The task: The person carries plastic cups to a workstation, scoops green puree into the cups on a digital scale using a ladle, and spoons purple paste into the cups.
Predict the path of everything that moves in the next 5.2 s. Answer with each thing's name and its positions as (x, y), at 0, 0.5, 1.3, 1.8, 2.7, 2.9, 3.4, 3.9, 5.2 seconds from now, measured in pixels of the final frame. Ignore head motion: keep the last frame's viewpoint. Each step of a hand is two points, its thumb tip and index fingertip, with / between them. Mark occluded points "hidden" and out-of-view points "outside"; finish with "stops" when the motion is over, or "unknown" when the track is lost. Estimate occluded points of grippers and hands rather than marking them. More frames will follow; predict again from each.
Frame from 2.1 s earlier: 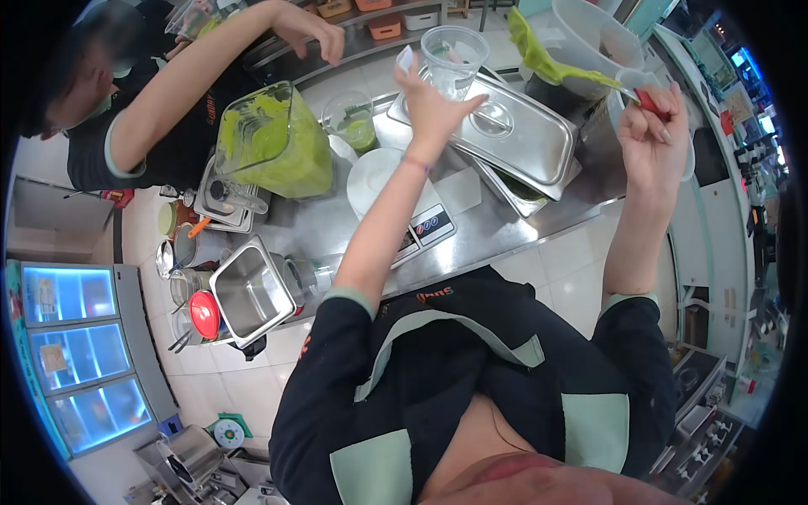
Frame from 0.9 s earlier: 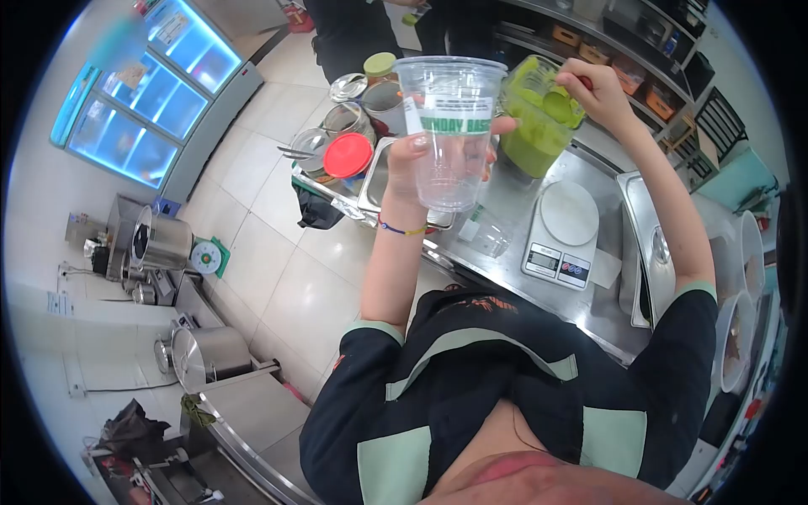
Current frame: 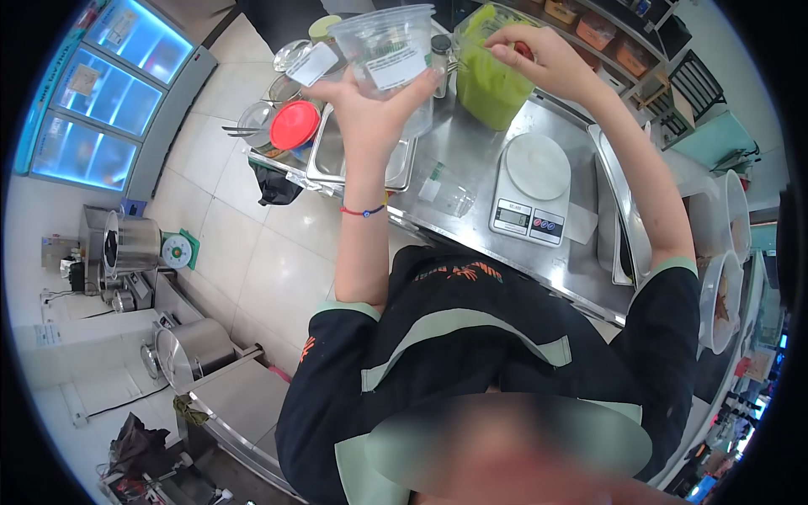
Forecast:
red-handled spatula: (511, 56) (548, 59) stops
short clear plastic cup: (388, 57) (426, 87) (561, 145) (547, 154) stops
short clear plastic cup: (385, 43) (424, 71) (616, 84) (573, 107) (578, 115) stops
tall clear labelled cup: (446, 192) (446, 192) (446, 192) (446, 192) (446, 192) (446, 192) (446, 192) (446, 192) (445, 86)
empty steel pan: (347, 149) (347, 149) (347, 149) (347, 149) (302, 122) (547, 102) (665, 195) (663, 202) (663, 202)
long steel lid: (625, 196) (625, 196) (625, 196) (625, 196) (630, 193) (627, 190) (631, 227) (625, 203) (625, 203)
steel pan of purple paste: (409, 68) (409, 68) (409, 68) (409, 68) (409, 68) (409, 68) (409, 68) (409, 68) (404, 84)
white label sticker: (312, 64) (340, 83) hidden hidden (182, 174) (349, 128) (633, 140) (364, 112) (369, 103)
left hand: (433, 78)/(387, 49) (472, 125)/(426, 76) (568, 184)/(549, 130) (484, 184)/(452, 136) (252, 183)/(227, 160) (428, 135)/(427, 119) (651, 176)/(628, 145) (414, 112)/(385, 116) (413, 110)/(380, 110)
right hand: (498, 55)/(494, 49) (537, 49)/(523, 29) (619, 106)/(625, 102) (572, 121)/(578, 116) (639, 211)/(650, 207) (636, 201)/(645, 204) (653, 295)/(655, 287) (513, 262)/(511, 225) (435, 103)/(442, 68)

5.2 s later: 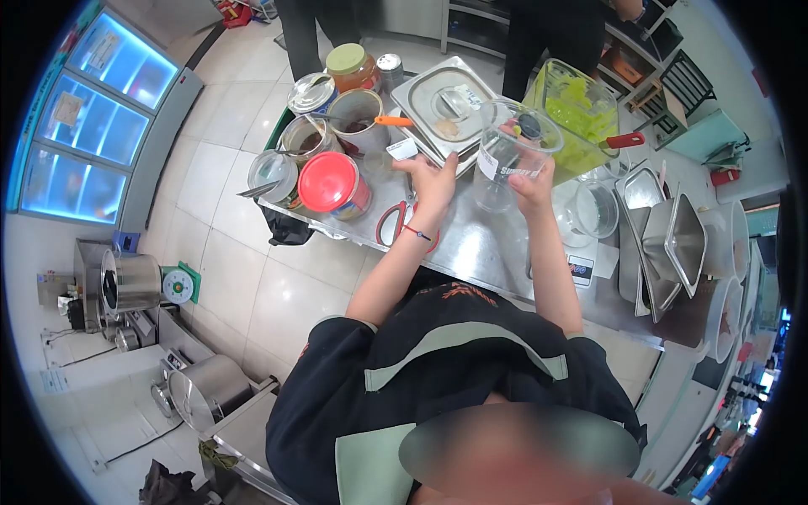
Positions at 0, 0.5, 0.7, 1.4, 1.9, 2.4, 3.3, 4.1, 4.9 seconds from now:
tall clear labelled cup: (511, 154) (533, 131) (533, 128) (548, 280) (574, 303) (581, 286) (566, 288) hidden (457, 129)
steel pan of purple paste: (444, 131) (449, 142) (449, 157) (470, 224) stops
square steel lid: (452, 106) (450, 120) (452, 135) (476, 196) (487, 183) (453, 129) (450, 135) stops
orange-handled spoon: (393, 121) (388, 133) (391, 155) (397, 187) stops
white label sticker: (403, 149) (396, 166) (405, 183) (440, 155) (470, 133) (516, 145) (614, 183) hidden hidden
left hand: (453, 158)/(413, 155) (436, 161)/(431, 165) (442, 188)/(441, 190) (451, 220)/(424, 181) (478, 174)/(459, 127) (449, 123)/(462, 79) (611, 288)/(598, 200) (415, 99)/(389, 73) (420, 208)/(387, 175)
right hand: (506, 179)/(503, 130) (546, 144)/(526, 109) (549, 139)/(526, 109) (525, 301)/(571, 259) (546, 313)/(600, 283) (584, 309)/(599, 267) (611, 308)/(564, 249) (384, 196)/(375, 187) (476, 181)/(488, 158)

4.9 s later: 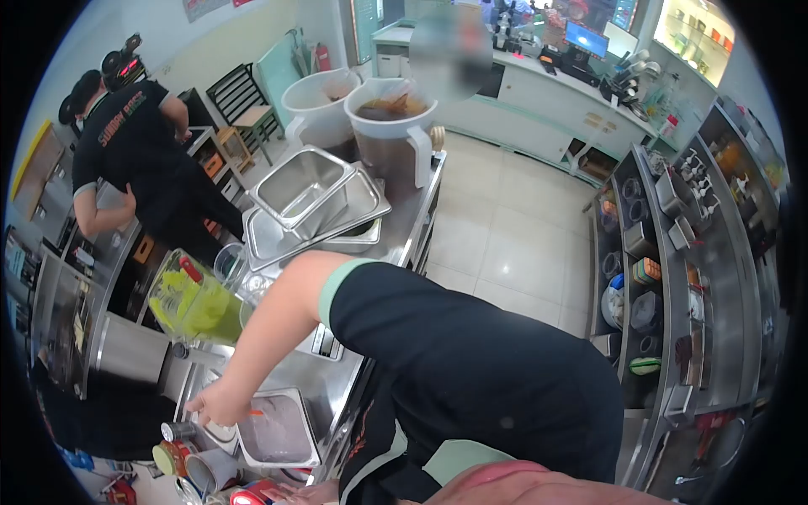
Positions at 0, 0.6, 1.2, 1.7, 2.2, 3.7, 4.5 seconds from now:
steel pan of purple paste: (275, 429) (275, 429) (275, 429) (275, 429) (272, 422) (268, 398) (268, 398)
orange-handled spoon: (255, 412) (255, 412) (255, 412) (255, 412) (255, 412) (262, 317) (259, 305)
white label sticker: hidden hidden hidden outside (271, 492) (250, 477) (223, 302)
left hand: (279, 445)/(256, 460) (299, 443)/(273, 458) (273, 451)/(261, 452) (327, 500)/outside (266, 487)/(255, 469) (252, 475)/(239, 459) (280, 300)/(220, 304)
right hand: (241, 416)/(223, 403) (260, 415)/(254, 405) (271, 368)/(264, 355) (367, 311)/(346, 298) (278, 383)/(277, 374) (260, 292)/(280, 294) (251, 289)/(253, 275)

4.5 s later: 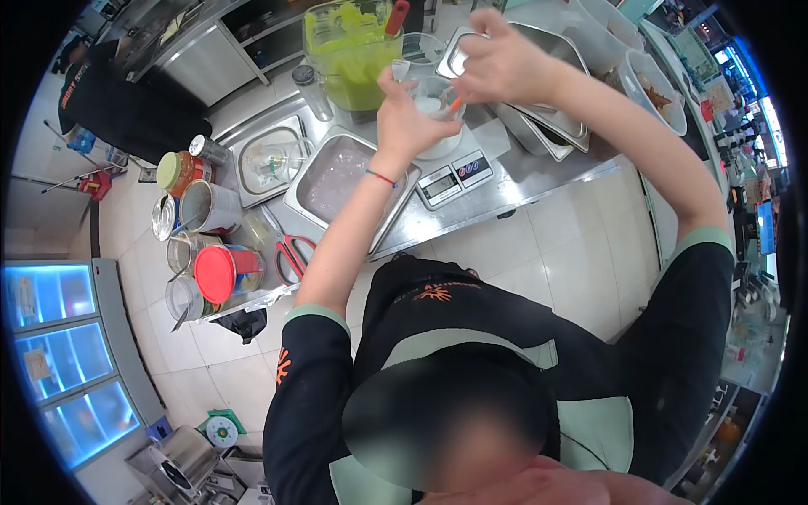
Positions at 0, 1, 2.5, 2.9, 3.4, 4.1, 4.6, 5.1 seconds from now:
short clear plastic cup: (432, 107) (430, 108) (430, 108) (430, 109) (447, 115) (444, 111) (444, 84) (424, 89)
orange-handled spoon: (456, 106) (358, 203) (465, 96) (456, 102) (478, 126) (460, 88) (507, 61) (433, 129)
white label sticker: (400, 71) (276, 232) (379, 104) (400, 80) (413, 68) (378, 70) (353, 73) (241, 114)
left hand: (456, 120)/(393, 70) (273, 233)/(294, 195) (457, 148)/(370, 108) (457, 149)/(390, 80) (464, 138)/(401, 66) (449, 135)/(404, 70) (434, 131)/(360, 66) (173, 211)/(244, 100)
right hand: (467, 88)/(483, 80) (363, 189)/(382, 184) (479, 72)/(496, 70) (475, 93)/(489, 87) (492, 112)/(502, 106) (482, 65)/(491, 72) (528, 31)/(542, 41) (473, 82)/(494, 95)

